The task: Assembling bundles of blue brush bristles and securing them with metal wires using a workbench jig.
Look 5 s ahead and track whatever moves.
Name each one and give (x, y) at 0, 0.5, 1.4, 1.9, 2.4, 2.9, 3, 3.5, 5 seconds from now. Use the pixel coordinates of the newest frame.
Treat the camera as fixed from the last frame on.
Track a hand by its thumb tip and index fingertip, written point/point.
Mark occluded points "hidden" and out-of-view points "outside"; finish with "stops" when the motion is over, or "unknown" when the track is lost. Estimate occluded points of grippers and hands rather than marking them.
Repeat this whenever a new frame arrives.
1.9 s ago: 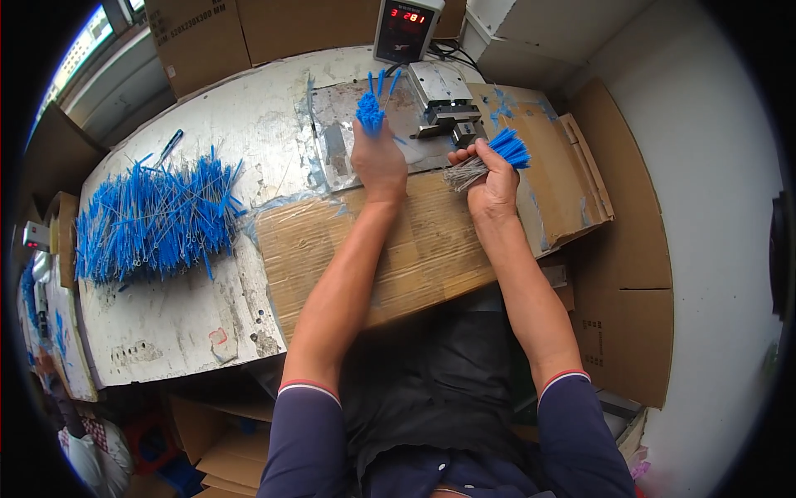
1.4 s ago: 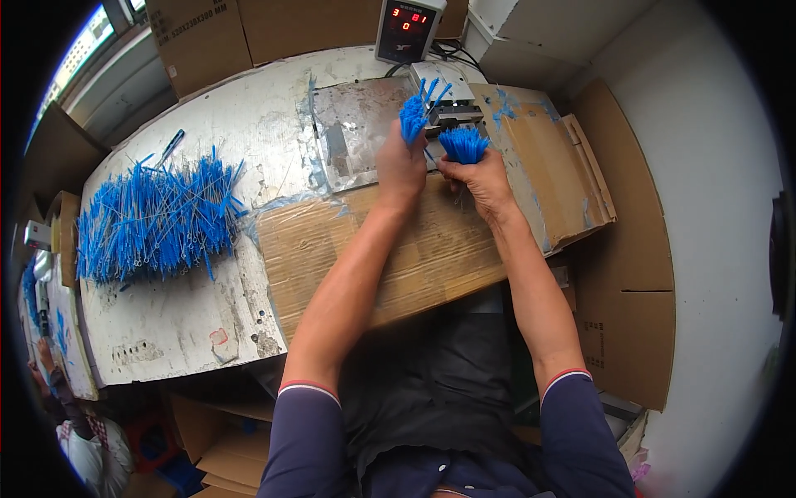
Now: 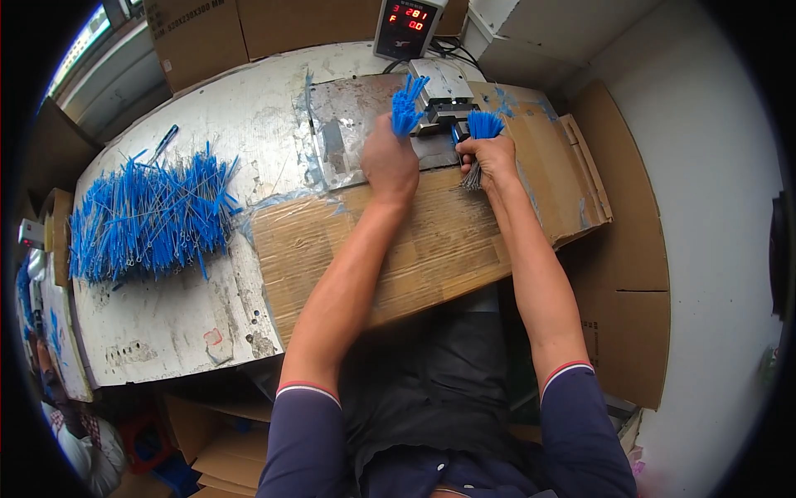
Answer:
loose bundle of blue-tipped wire brushes: (404, 112) (435, 124) (425, 117) (419, 114) (432, 122) (435, 124) (436, 126) (423, 117) (434, 125)
left hand: (402, 127)/(396, 120) (413, 143)/(416, 128) (407, 138)/(407, 132) (403, 133)/(403, 125) (410, 140)/(412, 127) (411, 144)/(415, 131) (412, 144)/(415, 132) (406, 138)/(405, 132) (413, 140)/(414, 130)

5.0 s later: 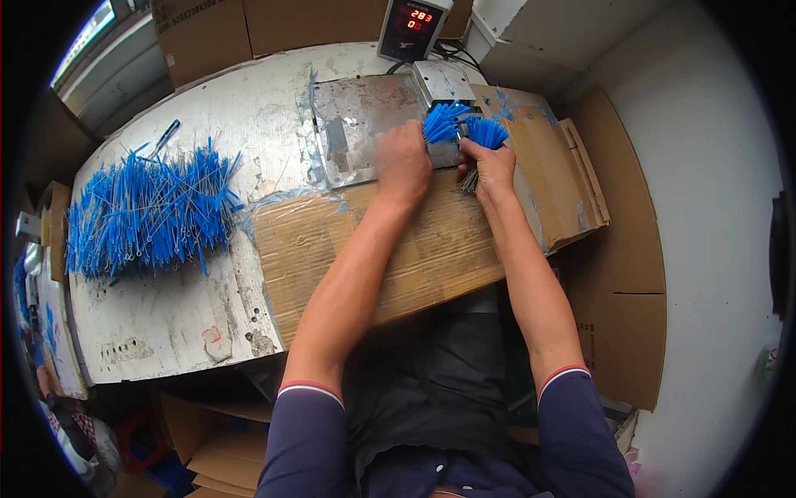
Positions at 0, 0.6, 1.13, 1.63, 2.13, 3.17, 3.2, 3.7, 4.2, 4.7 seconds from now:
loose bundle of blue-tipped wire brushes: (439, 126) (444, 132) (423, 116) (420, 113) (426, 116) (463, 135) (454, 132) (382, 146) (330, 201) (181, 388)
neat bundle of blue-tipped wire brushes: (483, 144) (491, 153) (487, 148) (487, 145) (488, 144) (490, 161) (483, 160) (484, 154) (487, 154) (480, 150)
left hand: (417, 141)/(419, 130) (419, 147)/(422, 137) (408, 137)/(404, 129) (405, 133)/(405, 126) (409, 132)/(412, 125) (440, 144)/(438, 139) (433, 142)/(432, 137) (388, 157)/(375, 140) (340, 213)/(343, 208) (187, 379)/(189, 366)
right hand: (462, 142)/(469, 141) (472, 149)/(475, 149) (462, 148)/(466, 151) (462, 147)/(467, 148) (465, 144)/(466, 146) (473, 153)/(471, 154) (469, 153)/(466, 154) (468, 143)/(465, 151) stops

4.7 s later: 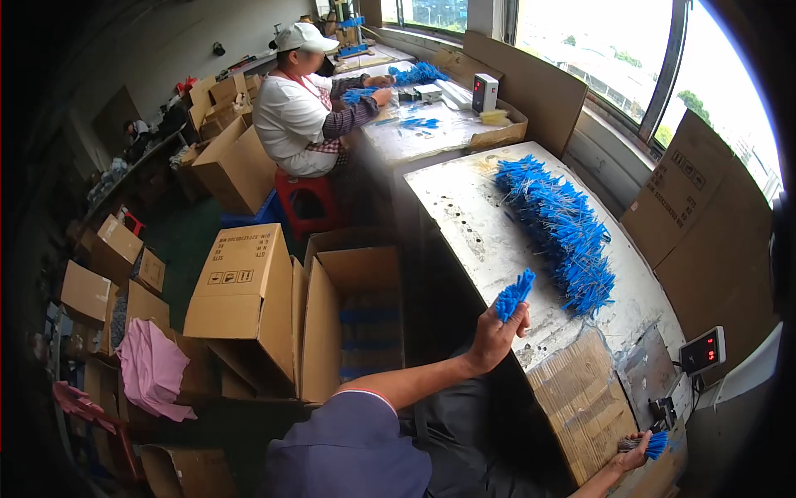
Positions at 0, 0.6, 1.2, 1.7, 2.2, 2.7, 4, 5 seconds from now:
loose bundle of blue-tipped wire brushes: (511, 299) (636, 364) (621, 352) (626, 358) (624, 372) stops
left hand: (527, 307)/(530, 307) (632, 372)/(637, 371) (619, 365)/(618, 362) (626, 369)/(626, 361) (622, 380)/(624, 370) stops

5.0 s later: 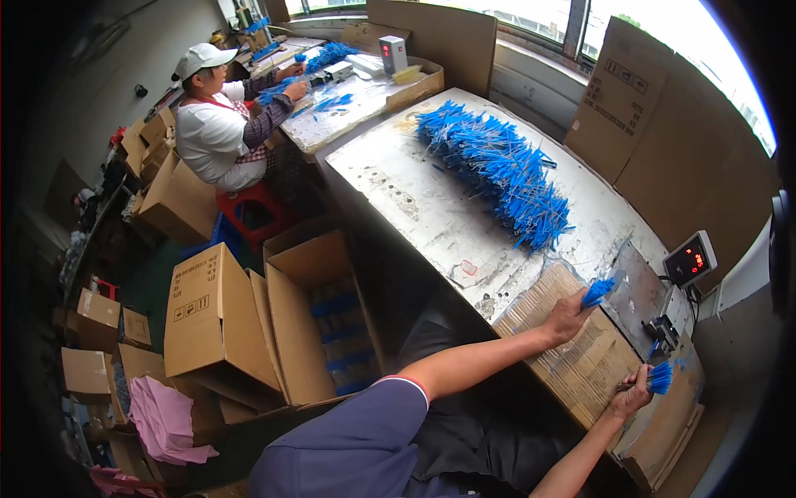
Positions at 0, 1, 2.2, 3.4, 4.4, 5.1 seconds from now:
loose bundle of blue-tipped wire brushes: (595, 294) (627, 291) (625, 286) (644, 329) (646, 323) (645, 333)
neat bundle of blue-tipped wire brushes: (652, 378) (653, 367) (654, 368) (653, 369) (658, 363) (655, 368)
left hand: (596, 305)/(595, 295) (630, 301)/(629, 298) (627, 296)/(626, 295) (630, 321)/(635, 319) (631, 317)/(637, 316) (631, 326)/(639, 322)
right hand: (646, 365)/(647, 367) (648, 355)/(647, 357) (649, 352)/(648, 355) (645, 355)/(648, 359) (654, 349)/(651, 352) (651, 355)/(652, 356)

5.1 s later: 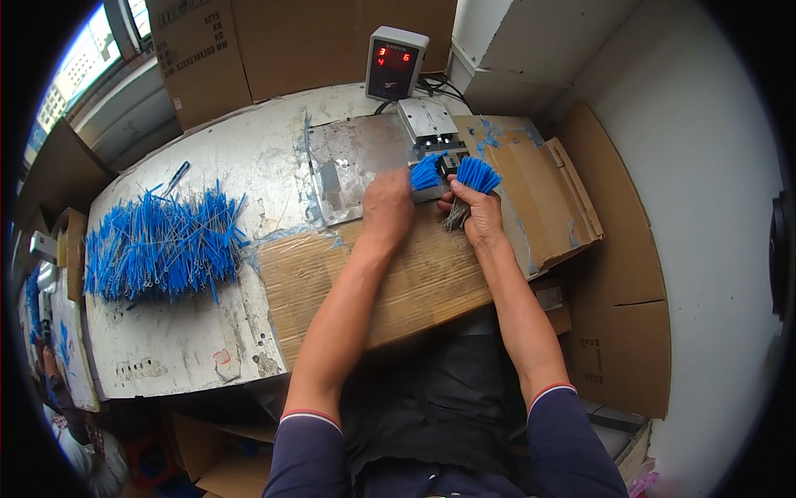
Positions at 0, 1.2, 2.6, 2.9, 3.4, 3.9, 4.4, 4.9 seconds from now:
loose bundle of blue-tipped wire brushes: (424, 174) (401, 161) (405, 158) (405, 158) (421, 167) (417, 166) (393, 155) (418, 163)
neat bundle of blue-tipped wire brushes: (473, 187) (464, 169) (468, 181) (467, 181) (446, 195) (444, 200) (465, 177) (470, 178)
left hand: (402, 186)/(405, 174) (385, 177)/(387, 171) (391, 178)/(390, 173) (388, 178)/(389, 172) (409, 180)/(413, 167) (404, 181)/(406, 166) (391, 171)/(383, 163) (397, 178)/(401, 171)
right hand: (454, 182)/(456, 181) (440, 170)/(449, 174) (449, 185)/(455, 180) (447, 183)/(452, 182) (426, 198)/(430, 190) (425, 207)/(429, 196) (446, 177)/(449, 179) (450, 175)/(453, 178)

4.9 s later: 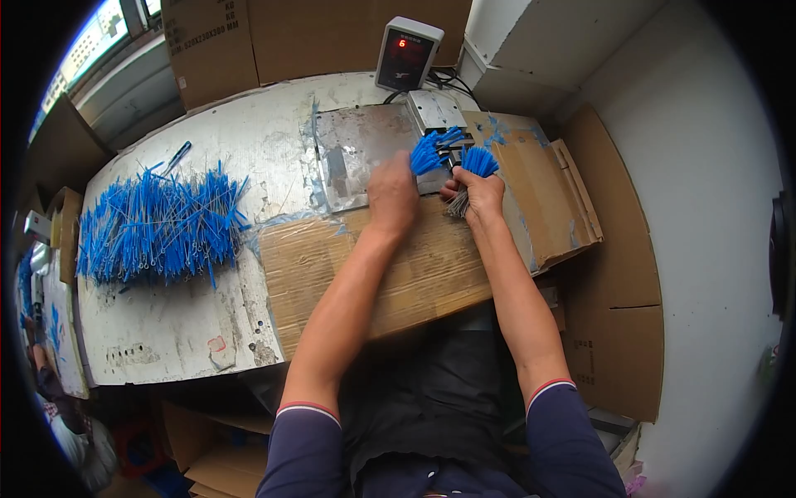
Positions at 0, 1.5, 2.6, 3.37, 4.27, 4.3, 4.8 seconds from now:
loose bundle of blue-tipped wire brushes: (425, 154) (414, 149) (434, 161) (441, 141) (399, 146) stops
left hand: (404, 169)/(408, 162) (396, 167)/(396, 159) (409, 174)/(412, 166) (424, 159)/(418, 153) (399, 161)/(395, 155) (399, 162)/(395, 156) (392, 159)/(389, 156)
right hand: (455, 169)/(458, 172) (451, 171)/(455, 172) (457, 173)/(461, 175) (474, 168)/(472, 170) (454, 179)/(460, 178) (453, 178)/(459, 179) (449, 174)/(450, 176)

